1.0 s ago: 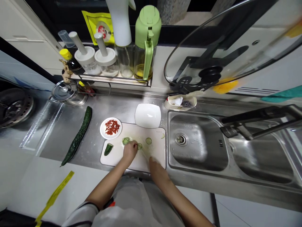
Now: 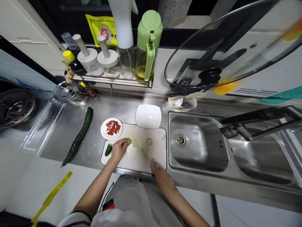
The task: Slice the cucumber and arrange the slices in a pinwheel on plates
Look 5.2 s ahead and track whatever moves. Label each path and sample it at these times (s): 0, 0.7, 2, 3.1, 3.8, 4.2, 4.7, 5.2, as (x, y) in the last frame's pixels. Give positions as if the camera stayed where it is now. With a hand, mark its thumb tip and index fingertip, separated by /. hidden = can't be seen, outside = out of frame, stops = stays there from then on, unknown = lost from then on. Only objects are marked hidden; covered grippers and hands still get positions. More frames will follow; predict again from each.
thin cucumber slice: (149, 141) (149, 141) (150, 142) (141, 145) stops
left hand: (126, 143)/(127, 143) (125, 141)/(126, 139) (148, 141)/(148, 140) (137, 145)/(140, 146) stops

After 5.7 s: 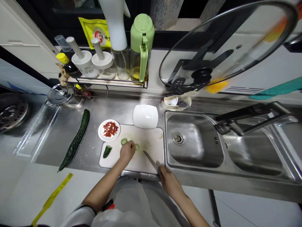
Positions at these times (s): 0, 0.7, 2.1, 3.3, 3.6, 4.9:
kitchen knife with black handle: (154, 164) (161, 151) (163, 148) stops
white squarish plate: (145, 117) (145, 117) (146, 116) (145, 142) stops
thin cucumber slice: (137, 147) (124, 142) stops
left hand: (133, 146)/(134, 147) (122, 144)/(123, 144) (137, 122)/(134, 122) (133, 154)/(132, 154) (133, 157)/(132, 157) (121, 143)/(122, 141)
right hand: (164, 175)/(158, 166) (162, 166)/(160, 154) (158, 124)/(157, 123) (158, 153)/(158, 149) (158, 156)/(159, 153) (159, 156)/(160, 152)

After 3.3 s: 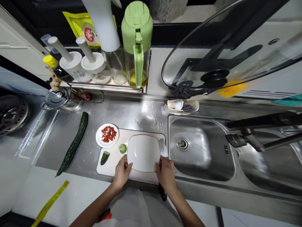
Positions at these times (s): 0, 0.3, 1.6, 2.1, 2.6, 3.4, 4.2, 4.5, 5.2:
thin cucumber slice: (123, 149) (123, 149) (123, 149) (136, 157) (141, 160) (144, 157) (144, 145) stops
left hand: (131, 163)/(130, 162) (131, 166)/(130, 166) (119, 149)/(120, 148) (134, 158)/(134, 157) (140, 154)/(140, 162) (145, 155)/(142, 155) (142, 142)/(142, 141) stops
right hand: (159, 163)/(159, 158) (159, 166)/(159, 162) (159, 167)/(160, 161) (144, 160)/(141, 154) (144, 160)/(142, 161) (146, 158)/(145, 160) (147, 146)/(147, 147) (146, 145)/(146, 147) (147, 154)/(144, 146)

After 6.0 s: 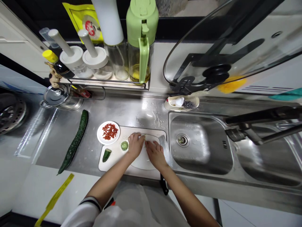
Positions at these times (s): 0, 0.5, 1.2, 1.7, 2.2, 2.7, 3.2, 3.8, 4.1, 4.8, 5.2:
thin cucumber slice: (125, 146) (125, 146) (124, 146) (125, 146) (138, 155) (143, 153) (145, 153) (145, 143) (145, 140) stops
left hand: (143, 140)/(145, 136) (122, 147)/(123, 141) (122, 149)/(122, 143) (122, 149)/(122, 149) (138, 152)/(138, 152) (141, 147)/(140, 156) (146, 151)/(144, 152) (143, 144)/(143, 144) (142, 142)/(143, 139) (142, 142)/(145, 139) (142, 143)/(145, 140)
right hand: (149, 150)/(145, 143) (152, 158)/(150, 150) (149, 163)/(147, 157) (150, 164)/(147, 158) (146, 154)/(144, 149) (147, 153)/(146, 153) (148, 154)/(147, 155) (149, 143)/(148, 145) (149, 139)/(149, 141) (148, 137)/(148, 140) (148, 138)/(148, 138)

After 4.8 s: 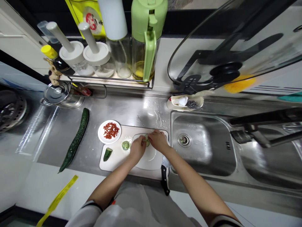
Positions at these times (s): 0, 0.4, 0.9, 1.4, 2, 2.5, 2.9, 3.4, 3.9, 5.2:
thin cucumber slice: (126, 146) (126, 146) (126, 146) (126, 146) (126, 146) (125, 146) (125, 145) (126, 145) (139, 152) (154, 157)
left hand: (144, 142)/(146, 139) (144, 143)/(146, 140) (144, 143)/(145, 142) (137, 142)/(140, 140) (121, 147)/(122, 144) (123, 147)/(126, 142) (123, 146)/(124, 141) (124, 147)/(125, 146) (137, 153)/(138, 152) (155, 160)/(152, 155)
right hand: (150, 137)/(150, 140) (150, 138)/(150, 138) (151, 141)/(149, 141) (152, 148)/(149, 145) (149, 153)/(145, 148) (149, 157)/(146, 152) (149, 159)/(146, 155) (149, 161)/(147, 157) (144, 156)/(141, 151) (157, 158)/(156, 160)

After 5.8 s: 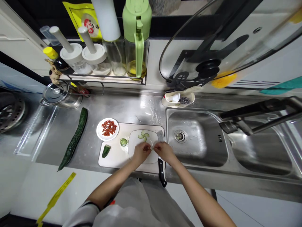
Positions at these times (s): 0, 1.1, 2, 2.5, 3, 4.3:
thin cucumber slice: (123, 142) (123, 142) (123, 142) (123, 142) (124, 142) (138, 148)
left hand: (150, 150)/(150, 149) (150, 153)/(153, 151) (152, 155)/(154, 149) (150, 155)/(153, 149) (122, 144)/(123, 139) (137, 148)/(138, 147)
right hand: (156, 148)/(154, 150) (158, 155)/(156, 149) (157, 155)/(154, 146) (156, 155)/(154, 147) (151, 162)/(149, 156) (141, 150)/(139, 147)

